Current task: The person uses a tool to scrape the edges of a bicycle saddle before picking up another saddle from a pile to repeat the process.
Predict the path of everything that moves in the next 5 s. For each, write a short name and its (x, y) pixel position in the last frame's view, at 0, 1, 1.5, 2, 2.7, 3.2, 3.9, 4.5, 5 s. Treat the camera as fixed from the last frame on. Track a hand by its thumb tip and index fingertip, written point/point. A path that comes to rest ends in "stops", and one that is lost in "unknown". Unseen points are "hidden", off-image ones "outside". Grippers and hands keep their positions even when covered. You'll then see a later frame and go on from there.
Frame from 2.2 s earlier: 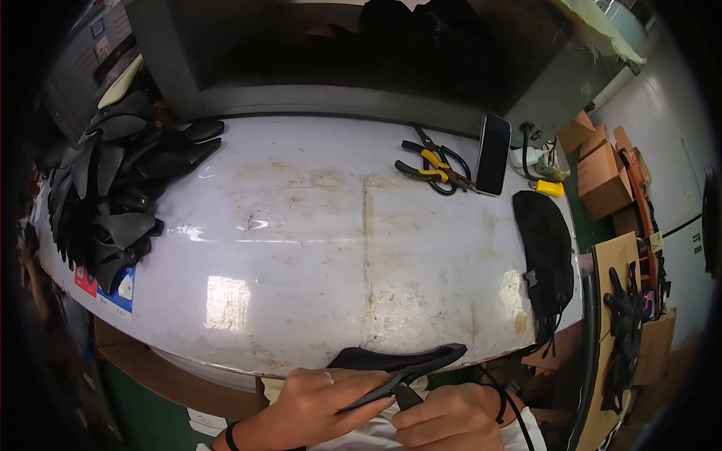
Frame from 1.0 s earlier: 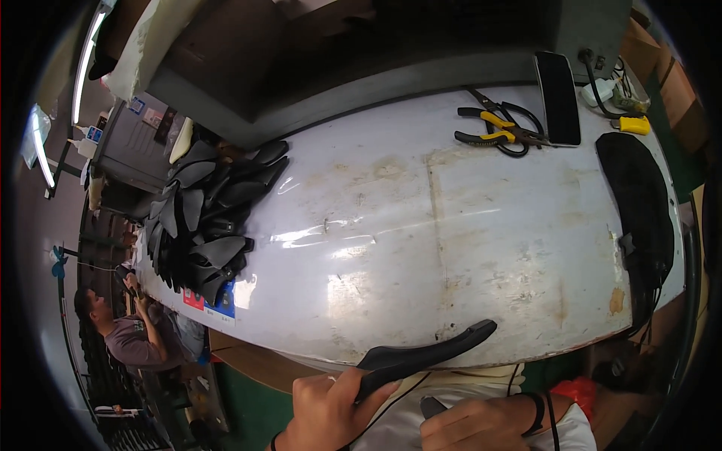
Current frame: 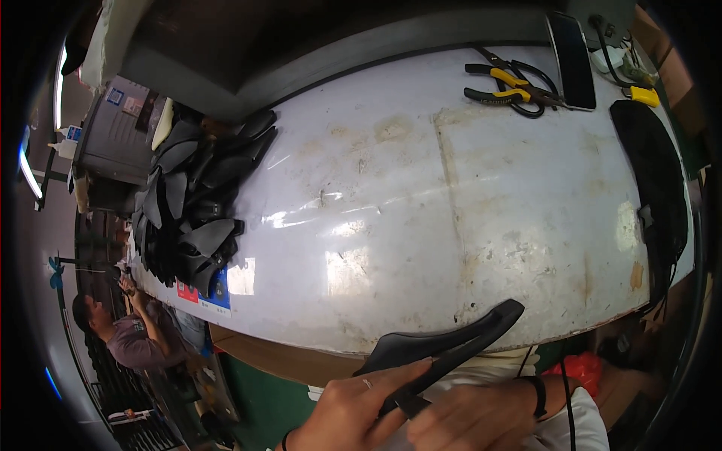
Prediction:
black bicycle saddle with cutout: (434, 353) (440, 344) (438, 345) (432, 341) (425, 347) (392, 374) (388, 375) (399, 370) (390, 373)
scraper with tape-wrapped handle: (415, 409) (424, 386) (480, 392) (522, 399) (567, 390) (548, 413) (488, 435) (502, 409) (499, 434)
left hand: (405, 403)/(429, 359) (399, 389)/(414, 356) (407, 375)/(403, 348) (491, 343)/(452, 342) (491, 344)/(450, 353) (460, 400)/(415, 383) (405, 407)/(356, 393) (399, 404)/(354, 392) (375, 385)/(338, 373)
right hand: outside outside/(439, 450) (470, 428)/(470, 421) (491, 412)/(494, 399) (549, 404)/(541, 387) (477, 409)/(473, 388) (431, 406)/(482, 377) (431, 389)/(502, 341) (437, 410)/(484, 383)

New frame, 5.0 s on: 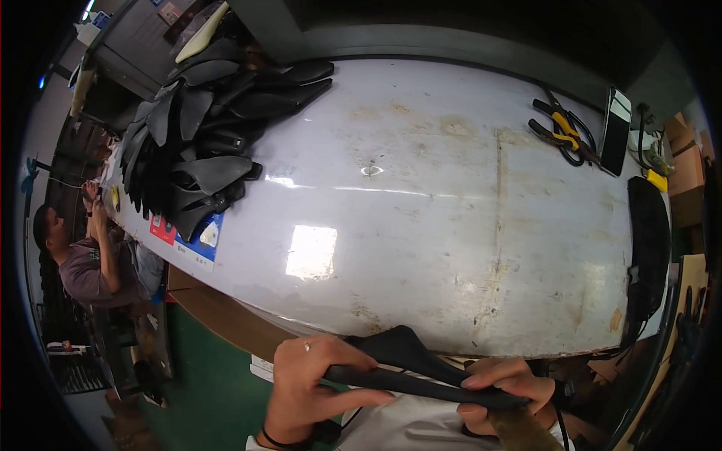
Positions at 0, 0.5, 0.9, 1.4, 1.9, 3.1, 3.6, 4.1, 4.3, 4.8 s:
black bicycle saddle with cutout: (415, 366) (409, 371) (441, 339) (468, 372) (473, 371) (473, 367) (467, 386) (469, 383) (473, 379) (478, 385)
scraper with tape-wrapped handle: (519, 430) (502, 436) (501, 398) (487, 377) hidden (557, 404) (533, 389) (506, 372) hidden hidden
left hand: (393, 378)/(357, 362) (366, 360)/(359, 357) (402, 339)/(400, 314) (468, 365)/(469, 342) (462, 377)/(471, 348) (454, 367)/(459, 343) (465, 367)/(459, 352) (470, 383)/(450, 366) (472, 386)/(451, 375) (469, 399)/(438, 390)
right hand: (453, 408)/(513, 382) (460, 427)/(472, 398) (482, 411)/(497, 390) outside/(476, 446) (480, 427)/(482, 418) (511, 406)/(522, 389) outside outside/(516, 431) (479, 440)/(497, 426) outside/(489, 441)

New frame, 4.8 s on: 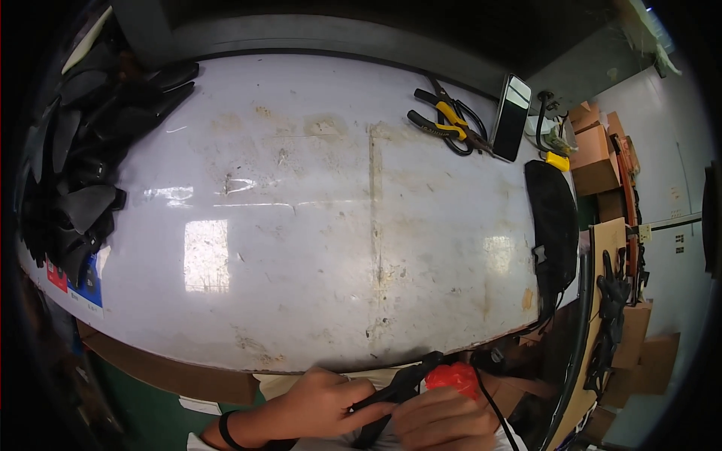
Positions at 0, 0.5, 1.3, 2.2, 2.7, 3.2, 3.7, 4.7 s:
black bicycle saddle with cutout: (395, 393) (394, 396) (394, 396) (400, 387) (411, 382) (409, 373) (388, 384) (391, 372)
scraper with tape-wrapped handle: hidden hidden hidden (502, 386) (468, 420) (506, 393) (455, 420) (424, 422)
left hand: (391, 409)/(355, 406) (385, 412)/(355, 405) (381, 414)/(365, 402) (385, 424)/(389, 401) (415, 423)/(402, 379) (428, 419)/(417, 382) (402, 418)/(393, 380) (392, 410)/(387, 371)
right hand: outside outside outside (442, 406)/(425, 365) (410, 421)/(438, 370) (438, 421)/(449, 383) outside outside

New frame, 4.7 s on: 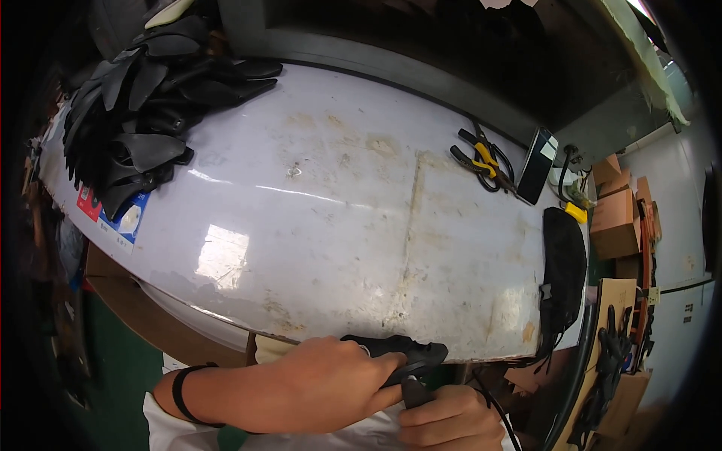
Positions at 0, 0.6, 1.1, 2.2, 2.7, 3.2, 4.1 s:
black bicycle saddle with cutout: (397, 357) (397, 358) (395, 355) (383, 372) (414, 348) (416, 351) (437, 330)
scraper with tape-wrapped handle: (421, 398) (426, 394) (422, 374) (421, 392) (379, 421) (486, 425) (401, 424)
left hand: (391, 392)/(392, 359) (397, 393)/(400, 358) (395, 390)/(392, 355) (328, 444)/(346, 401) (371, 416)/(384, 373) (366, 407)/(381, 361) (397, 406)/(418, 343)
right hand: outside outside outside/(445, 444) outside outside (462, 449)/(468, 425) outside

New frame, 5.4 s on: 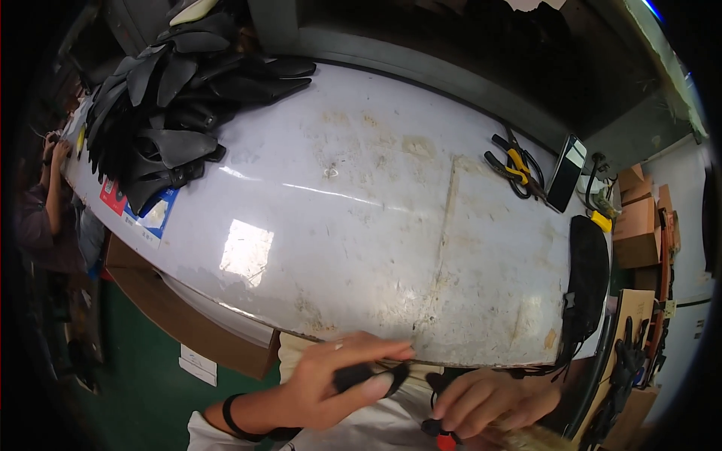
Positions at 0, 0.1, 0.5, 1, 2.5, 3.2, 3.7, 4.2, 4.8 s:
black bicycle saddle with cutout: (367, 377) (387, 365) (399, 365) (393, 370) (371, 370) (377, 370) (376, 369) (390, 405) (380, 327)
scraper with tape-wrapped handle: (508, 426) (436, 389) (414, 373) (417, 375) (442, 369) (395, 389) (528, 405) (500, 286) (500, 286)
left hand: (391, 386)/(402, 340) (410, 365)/(419, 338) (423, 369)/(425, 352) (412, 371)/(418, 355) (391, 368)/(411, 352) (343, 386)/(399, 357) (399, 371)/(406, 360) (242, 433)/(307, 436) (430, 373)/(372, 290)
right hand: outside/(507, 424) outside/(480, 437) outside/(441, 434) (455, 436)/(456, 423) outside/(469, 428) outside (494, 381)/(494, 371) (419, 396)/(413, 366) (425, 370)/(431, 356)

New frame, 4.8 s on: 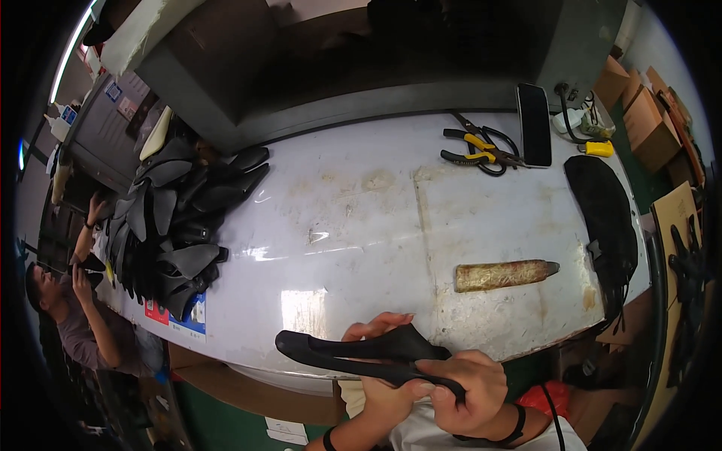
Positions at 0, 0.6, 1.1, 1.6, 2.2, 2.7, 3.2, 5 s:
black bicycle saddle with cutout: (378, 356) (324, 370) (448, 356) (435, 384) (466, 397) (355, 391) (569, 296) hidden
left hand: (433, 386)/(369, 326) (276, 343)/(323, 356) (331, 329)/(325, 307) (418, 363)/(418, 344) (459, 412)/(457, 398) (295, 382)/(348, 377) (359, 341)/(378, 315) (174, 171)/(161, 165)
right hand: (430, 384)/(435, 370) (375, 445)/(375, 401) (482, 324)/(470, 303) (463, 343)/(442, 344) (493, 377)/(475, 378) (372, 407)/(379, 392) (607, 290)/(606, 284) (461, 322)/(457, 306)

